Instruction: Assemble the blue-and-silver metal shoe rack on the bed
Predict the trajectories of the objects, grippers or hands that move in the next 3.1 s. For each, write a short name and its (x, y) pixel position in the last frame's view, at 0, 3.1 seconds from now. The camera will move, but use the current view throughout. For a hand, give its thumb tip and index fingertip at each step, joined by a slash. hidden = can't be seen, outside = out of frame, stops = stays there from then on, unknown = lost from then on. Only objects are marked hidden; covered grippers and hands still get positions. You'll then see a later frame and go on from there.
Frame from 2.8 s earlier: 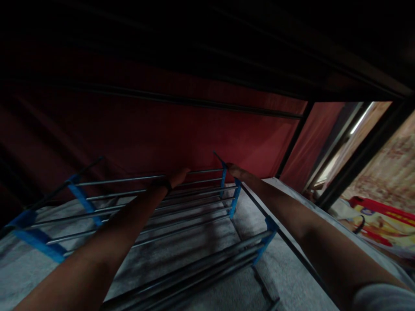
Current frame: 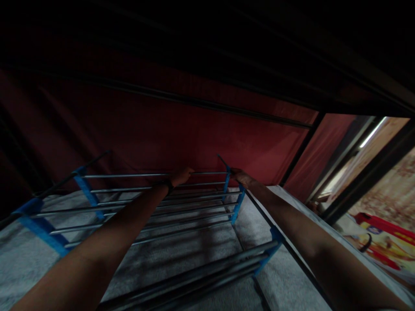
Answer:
blue-and-silver metal shoe rack: (166, 226) outside

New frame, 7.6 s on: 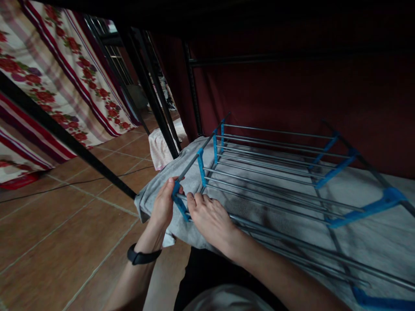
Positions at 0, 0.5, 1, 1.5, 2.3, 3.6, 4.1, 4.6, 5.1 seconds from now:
blue-and-silver metal shoe rack: (263, 190) (266, 187) (269, 184) (269, 184) (271, 185) (271, 183) (269, 184) (261, 188) (261, 188)
silver metal rod: (285, 238) (273, 227) stops
right hand: (194, 206)/(189, 197) (194, 232)/(186, 224) (307, 291)/(293, 278) (325, 286)/(320, 272) (361, 299)/(356, 283) (378, 299)/(374, 283) (375, 301)/(372, 285) (375, 307)/(389, 291) (318, 300)/(312, 289)

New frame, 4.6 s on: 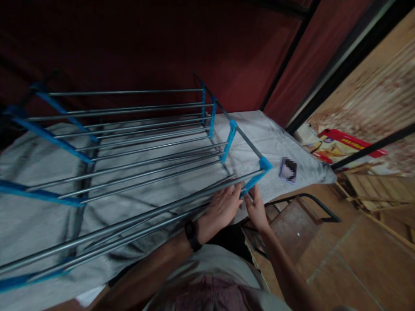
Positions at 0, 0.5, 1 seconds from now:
left hand: (240, 202)/(242, 189) (186, 244)/(195, 231) (186, 225)/(195, 214)
right hand: (246, 197)/(249, 183) (226, 217)/(224, 212) (217, 215)/(215, 209)

